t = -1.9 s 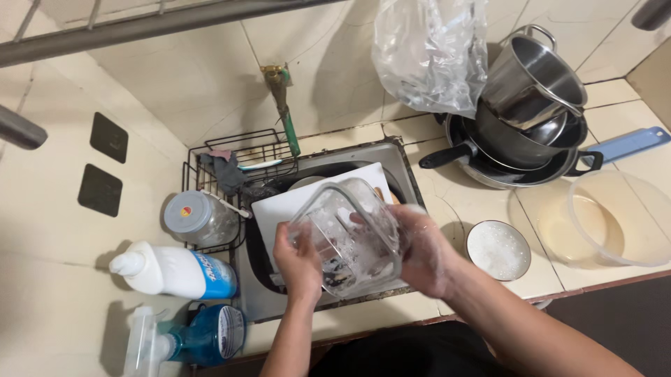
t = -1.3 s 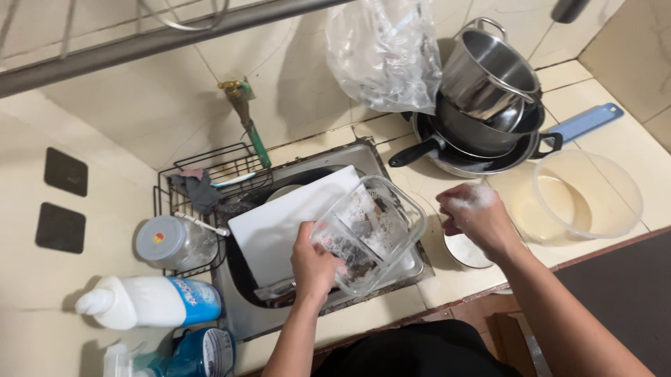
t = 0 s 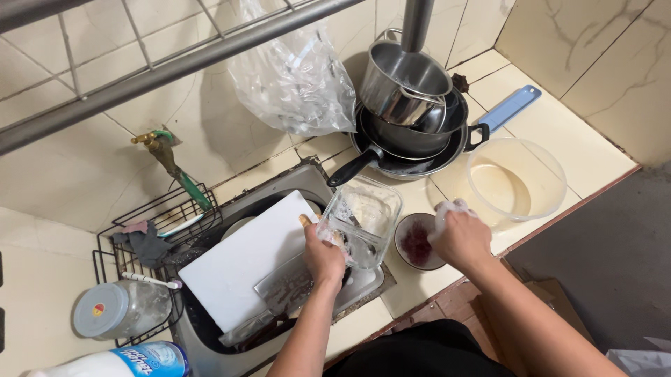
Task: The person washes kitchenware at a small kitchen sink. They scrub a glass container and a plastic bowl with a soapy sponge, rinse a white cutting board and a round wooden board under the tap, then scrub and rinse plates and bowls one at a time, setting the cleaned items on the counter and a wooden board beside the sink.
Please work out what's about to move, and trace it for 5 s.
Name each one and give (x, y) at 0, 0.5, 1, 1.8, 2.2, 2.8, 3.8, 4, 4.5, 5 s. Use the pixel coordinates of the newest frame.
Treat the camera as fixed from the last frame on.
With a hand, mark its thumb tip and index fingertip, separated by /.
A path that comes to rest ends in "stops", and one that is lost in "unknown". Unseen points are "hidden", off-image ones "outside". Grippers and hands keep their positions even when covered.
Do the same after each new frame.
rectangular glass container: (360, 220) (370, 217) (377, 214) (384, 209) stops
red soapy sponge: (417, 242) (417, 242) (417, 242) (433, 233) (490, 182) (519, 182) (364, 164) (313, 199) (295, 285) (264, 231)
translucent plastic bowl: (512, 181) (512, 181) (512, 181) (512, 181) (512, 181) (511, 185) (407, 182) (359, 199) (257, 258) (279, 265)
left hand: (331, 248)/(320, 226) (340, 243)/(333, 224) (345, 241)/(343, 227) (372, 217)/(362, 204) (444, 185)/(440, 184) (474, 183)/(467, 174) (363, 210)/(345, 187) (298, 217)/(295, 171) (204, 249)/(214, 219) (226, 241)/(241, 226)
right hand: (439, 232)/(444, 221) (451, 227)/(451, 226) (460, 226)/(464, 226) (418, 240)/(423, 231) (475, 182)/(471, 188) (512, 175)/(511, 173) (370, 167)/(355, 155) (319, 172)/(304, 160) (308, 282)/(320, 280) (298, 247)/(255, 233)

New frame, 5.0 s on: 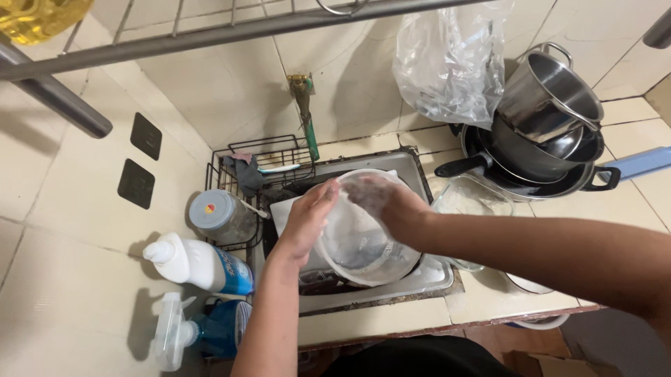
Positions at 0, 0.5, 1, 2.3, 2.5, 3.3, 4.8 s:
red soapy sponge: (362, 193) (356, 237) (389, 199) (370, 214) (354, 201) (383, 231) (345, 191)
translucent plastic bowl: (367, 227) (384, 211) (386, 215) (380, 221) (383, 220) (363, 223) (378, 222)
left hand: (333, 186)/(339, 181) (339, 180)/(345, 165) (345, 192)/(347, 175) (334, 202)/(336, 187) (339, 201)/(339, 185) (320, 198)/(325, 186) (326, 206)/(335, 193)
right hand: (380, 220)/(346, 193) (359, 245)/(354, 242) (389, 212)/(393, 207) (377, 215)/(385, 212) (363, 214)/(362, 203) (398, 263)/(394, 261) (358, 149)/(337, 175)

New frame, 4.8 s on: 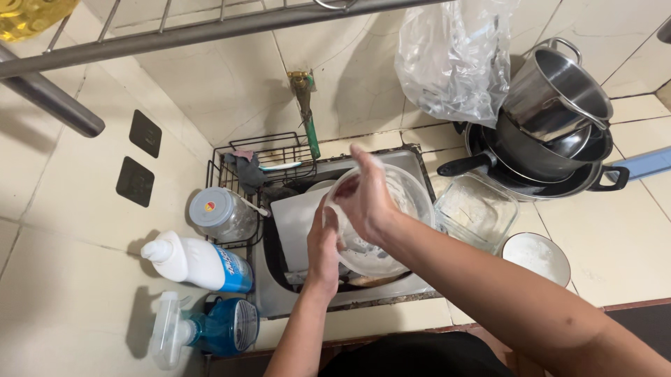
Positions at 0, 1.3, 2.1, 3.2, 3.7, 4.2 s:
red soapy sponge: (347, 188) (369, 209) (356, 253) (354, 206) (363, 250) (412, 158)
translucent plastic bowl: (380, 220) (379, 246) (392, 235) (386, 225) (372, 219) (349, 201)
left hand: (327, 204)/(337, 190) (335, 209)/(339, 207) (348, 203)/(352, 192) (333, 204)/(336, 193) (318, 204)/(330, 196) (329, 223)/(325, 201)
right hand: (360, 145)/(339, 172) (399, 231)/(383, 212) (364, 266)/(363, 262) (381, 222)/(377, 221) (365, 268)/(375, 260) (416, 160)/(406, 124)

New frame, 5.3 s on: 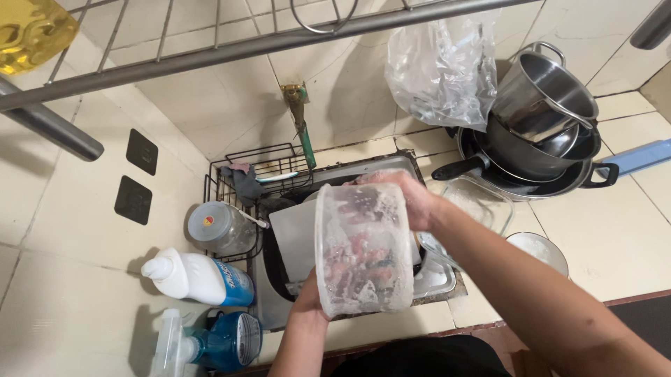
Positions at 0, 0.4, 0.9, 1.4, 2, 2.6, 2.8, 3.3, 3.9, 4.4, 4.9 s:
red soapy sponge: (369, 201) (364, 234) (399, 204) (406, 167) (496, 252) outside outside (645, 252) (561, 249) (509, 265) (517, 263)
translucent plastic bowl: (363, 249) (332, 215) (329, 194) (369, 231) (415, 218) (594, 232) (613, 240) (599, 249) (597, 238) stops
left hand: (349, 250)/(368, 237) (324, 227)/(330, 216) (324, 220)/(325, 216) (372, 246)/(369, 229) (399, 217)/(391, 207) (556, 227)/(560, 215) (590, 240)/(589, 229) (584, 247)/(577, 244) (543, 223)/(544, 219) (460, 227)/(463, 225) (349, 231)/(341, 234)
right hand: (366, 182)/(344, 192) (379, 204)/(351, 205) (383, 212)/(402, 173) (413, 171)/(387, 155) (511, 225)/(486, 237) outside outside (661, 238)/(640, 232) (570, 238)/(562, 245) (510, 261)/(508, 255) (443, 238)/(447, 241)

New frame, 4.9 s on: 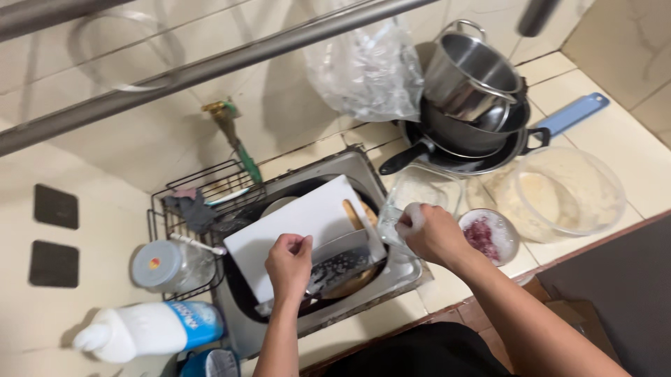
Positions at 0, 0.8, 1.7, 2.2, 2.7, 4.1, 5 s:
brass tap handle: (215, 107) (215, 107) (210, 110) hidden hidden (205, 95) (210, 93)
left hand: (309, 237)/(302, 243) (252, 268)/(229, 266) (197, 105)/(189, 108) (196, 100)/(201, 105) (200, 106)/(203, 109) (200, 100)/(195, 110) (207, 94)/(201, 105)
right hand: (400, 225)/(406, 226) (347, 254)/(350, 259) (276, 208)/(276, 205) (274, 198)/(275, 204) (273, 182)/(270, 188) (264, 203)/(272, 195) (243, 187)/(262, 191)

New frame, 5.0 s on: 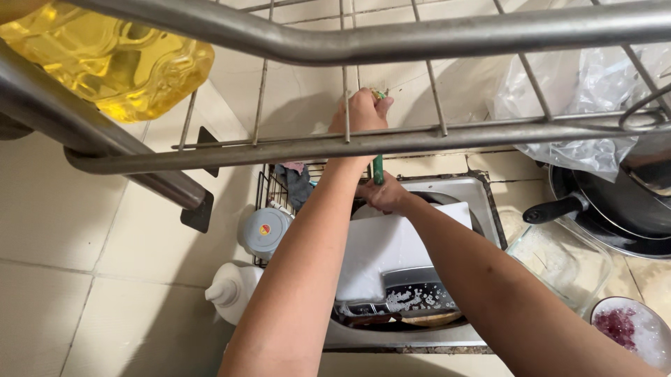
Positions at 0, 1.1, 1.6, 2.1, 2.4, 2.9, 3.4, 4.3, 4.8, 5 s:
white cutting board: (388, 248) (388, 248) (388, 248) (388, 248) (388, 248) (389, 246) (393, 246) (391, 234) (406, 229) (410, 227)
left hand: (390, 99)/(375, 106) (352, 125)/(348, 134) (377, 199)/(385, 200) (385, 197)/(388, 200) (399, 205)/(385, 213) (384, 215)/(370, 223) (342, 238)/(338, 228) (334, 255)/(337, 251) (353, 254)/(355, 250) (359, 253)/(360, 248)
right hand: (354, 191)/(370, 202) (357, 203)/(374, 202) (403, 203)/(400, 207) (412, 209)/(415, 209) (415, 215)/(414, 212) (414, 212)/(413, 210) (411, 198)/(412, 197) (401, 176)/(401, 176) (416, 170)/(417, 171) (421, 165)/(421, 167)

